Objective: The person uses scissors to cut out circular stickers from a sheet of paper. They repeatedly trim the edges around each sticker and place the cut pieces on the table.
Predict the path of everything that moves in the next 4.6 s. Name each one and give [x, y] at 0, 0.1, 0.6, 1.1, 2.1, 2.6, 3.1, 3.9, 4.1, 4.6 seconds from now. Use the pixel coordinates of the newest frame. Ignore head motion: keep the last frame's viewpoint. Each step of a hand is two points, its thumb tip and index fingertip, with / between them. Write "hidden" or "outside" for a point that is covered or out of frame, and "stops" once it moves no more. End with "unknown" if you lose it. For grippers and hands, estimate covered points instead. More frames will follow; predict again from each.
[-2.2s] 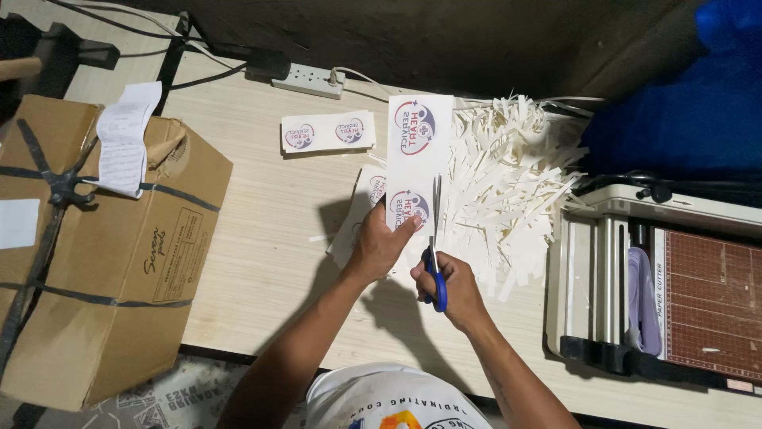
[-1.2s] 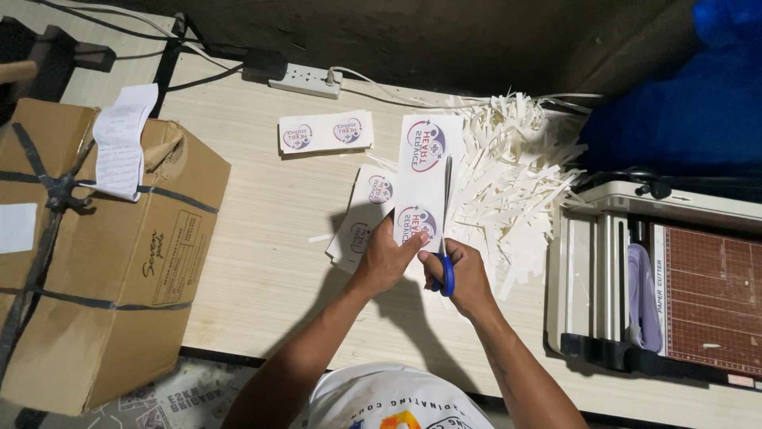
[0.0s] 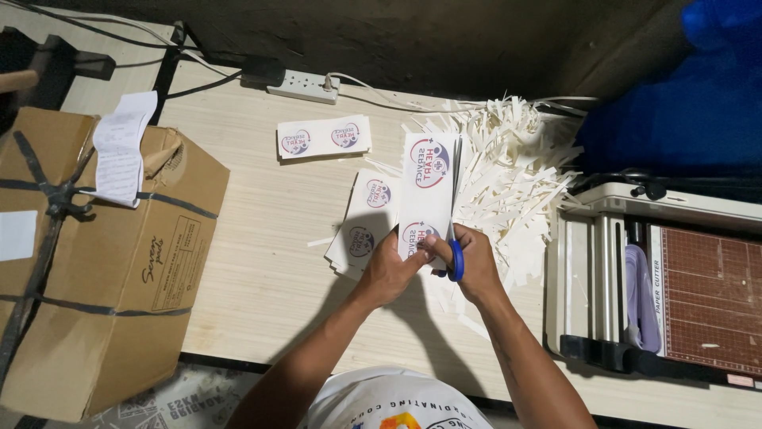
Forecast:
blue-handled scissors: [454, 219] [454, 219] [455, 220] [516, 208] [460, 245] [446, 254] stops
white sheet with two round logos: [427, 197] [428, 197] [430, 197] [444, 244] [355, 186] [321, 133] stops
left hand: [430, 252]/[428, 235] [430, 251]/[429, 236] [432, 251]/[429, 236] [424, 293]/[422, 263] [322, 207]/[317, 199] [288, 150]/[285, 144] [324, 148]/[307, 116] [356, 164]/[366, 115] [350, 163]/[372, 128] [349, 162]/[364, 139]
right hand: [427, 236]/[427, 242] [427, 236]/[427, 242] [429, 235]/[428, 240] [481, 227]/[489, 234] [439, 259]/[447, 264] [428, 272]/[445, 282] stops

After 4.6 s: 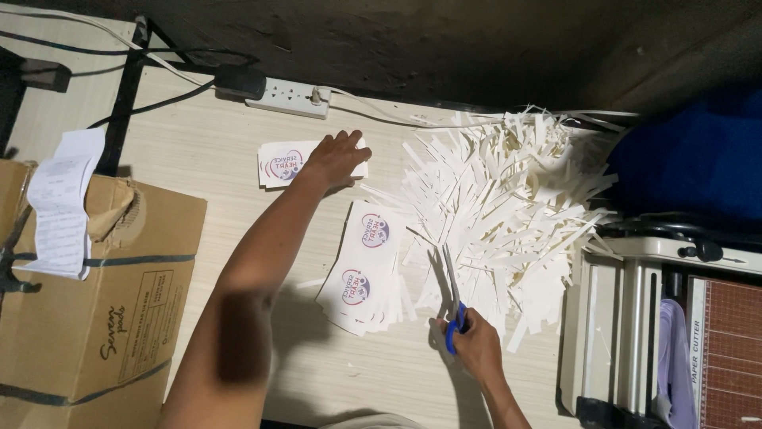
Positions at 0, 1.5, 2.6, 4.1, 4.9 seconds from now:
blue-handled scissors: [456, 303] [457, 297] [471, 290] [417, 337] [432, 329]
white sheet with two round logos: [364, 259] [371, 260] [377, 266] [328, 276] [355, 283]
left hand: [349, 184]/[366, 156] [367, 272]/[339, 246] [383, 305]/[382, 291] [396, 292]/[397, 279] [420, 308]/[419, 300]
right hand: [437, 322]/[451, 333] [440, 318]/[454, 327] [438, 308]/[444, 304] [394, 362]/[402, 369] [406, 351]/[415, 360]

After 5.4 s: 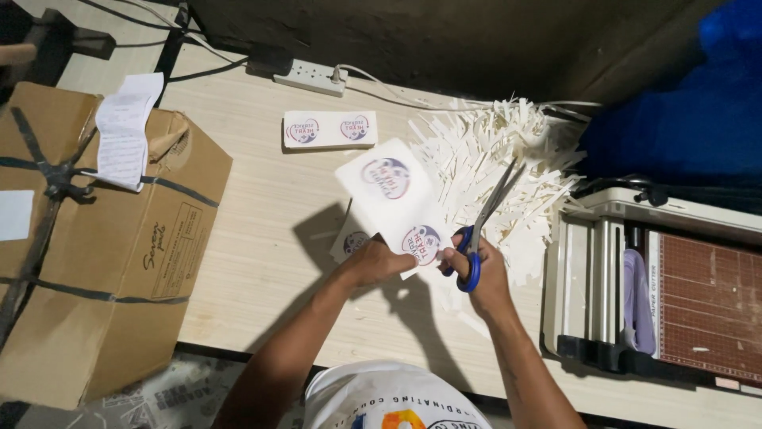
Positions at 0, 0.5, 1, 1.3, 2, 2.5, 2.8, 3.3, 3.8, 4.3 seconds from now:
blue-handled scissors: [479, 226] [469, 227] [425, 265] [423, 263] [423, 264] [422, 262] [422, 261] [429, 253] [430, 250] [435, 242]
white sheet with two round logos: [399, 210] [416, 202] [381, 158] [387, 162] [387, 166] [388, 166] [389, 167] [401, 185] [401, 185] [408, 187]
left hand: [414, 260]/[418, 242] [421, 237]/[411, 219] [391, 201]/[383, 181] [395, 205]/[387, 185] [397, 206]/[389, 185] [397, 208]/[391, 188] [397, 209]/[390, 184] [404, 226]/[394, 192] [405, 226]/[395, 195] [410, 234]/[397, 203]
right hand: [445, 249]/[450, 244] [437, 245]/[444, 245] [405, 291]/[410, 288] [405, 288]/[409, 287] [404, 290]/[409, 288] [405, 286]/[409, 293] [405, 285]/[412, 293] [408, 276]/[414, 282] [407, 272]/[415, 282] [412, 261]/[417, 269]

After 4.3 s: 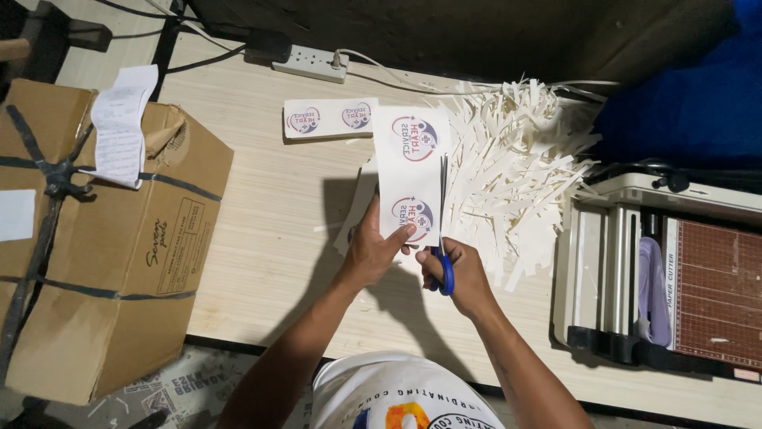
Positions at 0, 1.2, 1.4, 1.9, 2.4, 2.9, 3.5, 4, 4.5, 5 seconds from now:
blue-handled scissors: [442, 234] [462, 208] [462, 207] [483, 196] [529, 202] [463, 220] [429, 256] [430, 251] [439, 239] [441, 236]
white sheet with two round logos: [413, 176] [433, 191] [433, 190] [440, 206] [438, 211] [391, 210] [366, 187] [365, 184] [376, 194] [376, 194]
left hand: [415, 225]/[402, 193] [427, 244]/[421, 213] [428, 244]/[421, 213] [422, 250]/[420, 219] [373, 213]/[380, 184] [429, 230]/[428, 224] [410, 199]/[411, 190] [412, 198]/[411, 190] [423, 213]/[421, 205] [425, 214]/[423, 204]
right hand: [418, 253]/[423, 261] [436, 223]/[432, 220] [435, 220]/[432, 221] [458, 215]/[457, 223] [490, 221]/[495, 220] [435, 241]/[436, 241] [408, 283]/[412, 280] [409, 275]/[416, 283] [416, 262]/[421, 267] [416, 257]/[422, 266]

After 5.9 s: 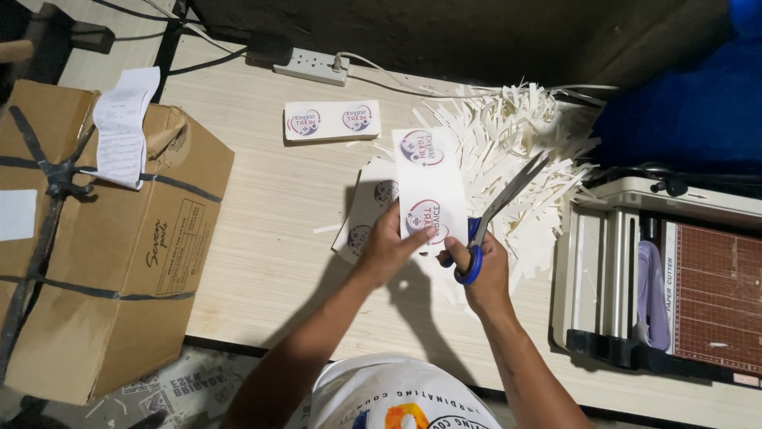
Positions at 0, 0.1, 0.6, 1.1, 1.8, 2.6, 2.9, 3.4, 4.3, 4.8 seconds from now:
blue-handled scissors: [485, 223] [478, 221] [431, 258] [434, 254] [438, 248] [441, 240] [446, 235] [447, 235] [453, 226] [461, 222]
white sheet with two round logos: [430, 187] [423, 183] [394, 143] [397, 147] [412, 157] [416, 164] [420, 172] [423, 173] [428, 187] [435, 198]
left hand: [436, 231]/[430, 212] [433, 228]/[423, 208] [409, 193]/[400, 169] [413, 193]/[405, 171] [422, 207]/[412, 170] [422, 215]/[411, 181] [426, 223]/[416, 188] [427, 225]/[416, 191] [429, 240]/[423, 209] [434, 250]/[427, 215]
right hand: [447, 239]/[447, 236] [440, 240]/[443, 239] [411, 287]/[416, 283] [415, 278]/[419, 285] [417, 270]/[422, 276] [418, 263]/[424, 271] [423, 254]/[426, 262] [422, 255]/[429, 265] [428, 242]/[430, 253] [436, 236]/[433, 236]

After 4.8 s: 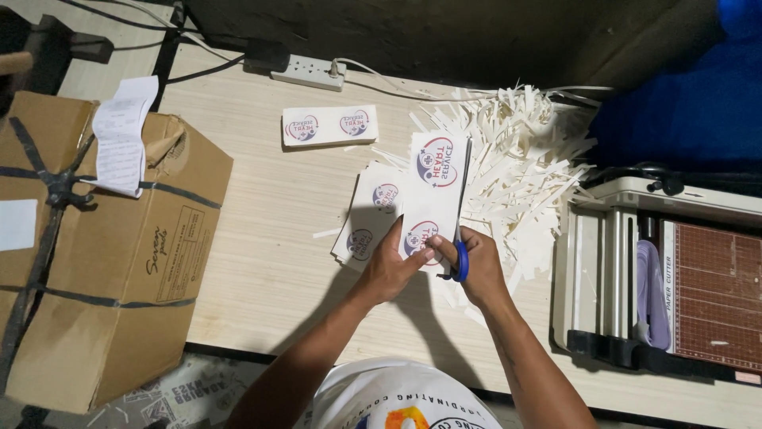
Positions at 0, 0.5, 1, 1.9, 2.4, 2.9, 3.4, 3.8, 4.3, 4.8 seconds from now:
blue-handled scissors: [458, 223] [461, 229] [482, 224] [450, 239] [451, 241] [450, 240] [451, 238] [462, 232] stops
white sheet with two round logos: [432, 200] [411, 218] [405, 241] [328, 127] [332, 115] stops
left hand: [432, 252]/[425, 217] [419, 242]/[416, 221] [377, 237]/[382, 232] [308, 141]/[310, 139] [307, 136]/[286, 139] [401, 241]/[387, 200] [397, 228]/[393, 214] [450, 246]/[449, 211] [372, 222]/[346, 198] [362, 209]/[352, 209]
right hand: [434, 237]/[431, 238] [434, 264]/[445, 265] [458, 246]/[463, 246] [442, 263]/[460, 260] [452, 267]/[461, 263] [453, 269]/[462, 263] [453, 266]/[462, 262] [456, 254]/[462, 256] stops

